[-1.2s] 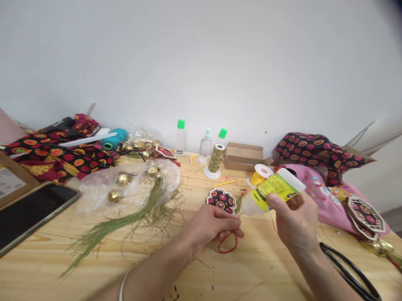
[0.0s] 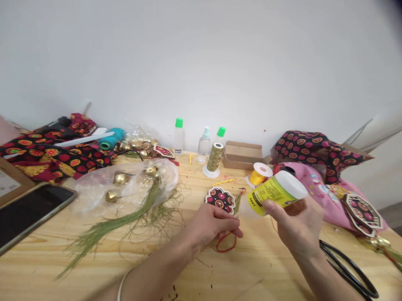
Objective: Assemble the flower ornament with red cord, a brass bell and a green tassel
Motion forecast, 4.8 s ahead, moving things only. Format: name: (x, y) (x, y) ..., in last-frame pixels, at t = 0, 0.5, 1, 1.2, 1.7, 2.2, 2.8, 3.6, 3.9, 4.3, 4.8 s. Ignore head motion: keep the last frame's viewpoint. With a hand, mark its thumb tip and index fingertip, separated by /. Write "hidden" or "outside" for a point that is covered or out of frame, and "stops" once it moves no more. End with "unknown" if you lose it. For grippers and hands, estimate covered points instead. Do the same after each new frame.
glue bottle with yellow label: (274, 193) (274, 193) (274, 193) (275, 193) (275, 193) (282, 181) (274, 169) (264, 181) (265, 181) stops
flower ornament with red cord: (220, 201) (220, 202) (220, 202) (220, 202) (220, 202) (220, 202) (222, 199) (227, 201) (227, 202) (230, 202) (230, 200)
left hand: (245, 221)/(242, 234) (246, 220)/(242, 233) (246, 221)/(243, 234) (246, 221)/(243, 234) (245, 221)/(243, 234) (243, 222)/(243, 235) (243, 213)/(244, 221) (237, 203)/(234, 203) (235, 201)/(233, 201) (233, 198)/(235, 197) (234, 198)/(235, 203)
right hand: (263, 199)/(269, 180) (264, 199)/(271, 179) (262, 199)/(270, 180) (263, 198)/(271, 178) (262, 198)/(271, 178) (277, 183)/(282, 179) (283, 170)/(272, 166) (253, 188)/(258, 175) unknown

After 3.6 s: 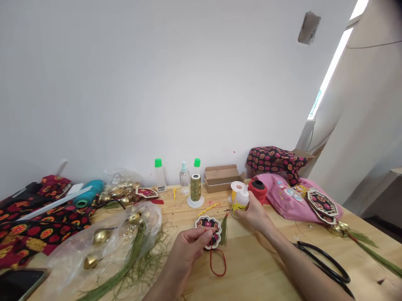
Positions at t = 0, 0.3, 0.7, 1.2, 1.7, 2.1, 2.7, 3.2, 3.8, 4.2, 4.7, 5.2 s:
left hand: (216, 230)/(217, 230) (215, 229)/(215, 229) (214, 226)/(217, 224) (214, 226)/(217, 230) (209, 226)/(207, 240) (207, 224)/(210, 224) (209, 224)/(214, 223) (212, 228)/(209, 241) (206, 223)/(213, 218) (202, 220)/(203, 231) (187, 213)/(207, 210) (186, 212)/(208, 209)

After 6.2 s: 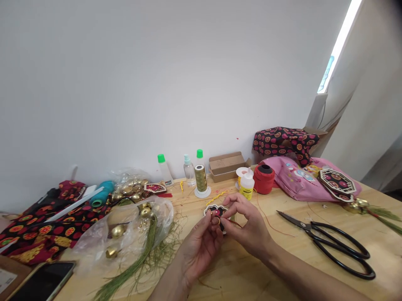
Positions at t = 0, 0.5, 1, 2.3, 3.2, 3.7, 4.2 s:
left hand: (210, 215)/(214, 213) (211, 215)/(215, 211) (210, 214)/(215, 211) (217, 215)/(218, 212) (220, 219)/(223, 224) (218, 221)/(214, 243) (217, 218)/(219, 229)
right hand: (222, 218)/(224, 222) (222, 218)/(221, 222) (222, 218)/(220, 223) (222, 216)/(220, 219) (220, 217)/(217, 220) (216, 223)/(212, 226) (217, 222)/(213, 221)

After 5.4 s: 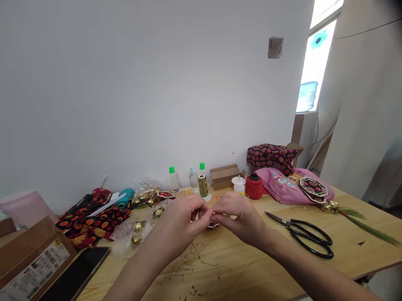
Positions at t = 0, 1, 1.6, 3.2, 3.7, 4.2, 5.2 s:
flower ornament with red cord: (212, 217) (203, 221) (202, 205) hidden hidden (206, 217) (206, 222)
left hand: (209, 214)/(208, 225) (200, 176)/(201, 182) (210, 187)/(216, 188) (211, 235)/(218, 234) (219, 245)/(222, 247) (218, 233)/(221, 236) (214, 236)/(221, 234)
right hand: (212, 219)/(207, 218) (197, 181)/(194, 186) (193, 142)/(192, 143) unknown

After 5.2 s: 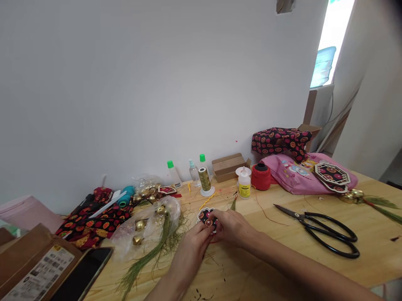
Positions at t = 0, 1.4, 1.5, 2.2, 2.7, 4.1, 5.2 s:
left hand: (216, 236)/(224, 233) (218, 229)/(215, 238) (217, 228)/(216, 235) (210, 219)/(209, 218) (215, 226)/(212, 224) (217, 232)/(217, 226) (215, 231)/(220, 232)
right hand: (212, 237)/(209, 222) (214, 230)/(211, 231) (216, 226)/(215, 229) (234, 235)/(234, 242) (235, 233)/(235, 240) stops

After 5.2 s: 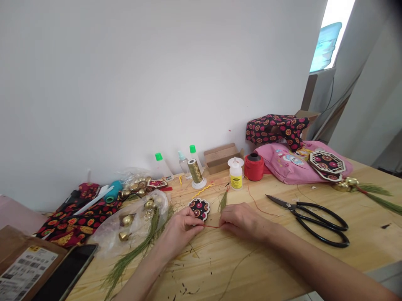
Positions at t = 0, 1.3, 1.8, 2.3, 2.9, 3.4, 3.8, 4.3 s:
flower ornament with red cord: (199, 210) (194, 211) (193, 214) (195, 210) (186, 213) (185, 210) (191, 210) (191, 210)
left hand: (203, 226)/(208, 225) (198, 238)/(198, 251) (208, 226)/(211, 227) (209, 224)/(213, 232) (217, 235)/(227, 241) (187, 209)/(194, 208) (191, 203)/(198, 204) (164, 209)/(173, 207)
right hand: (224, 225)/(223, 230) (252, 276)/(249, 283) outside (231, 291)/(227, 289) (214, 236)/(208, 238) (183, 210)/(187, 231) (191, 206)/(191, 214) (192, 220)/(194, 230)

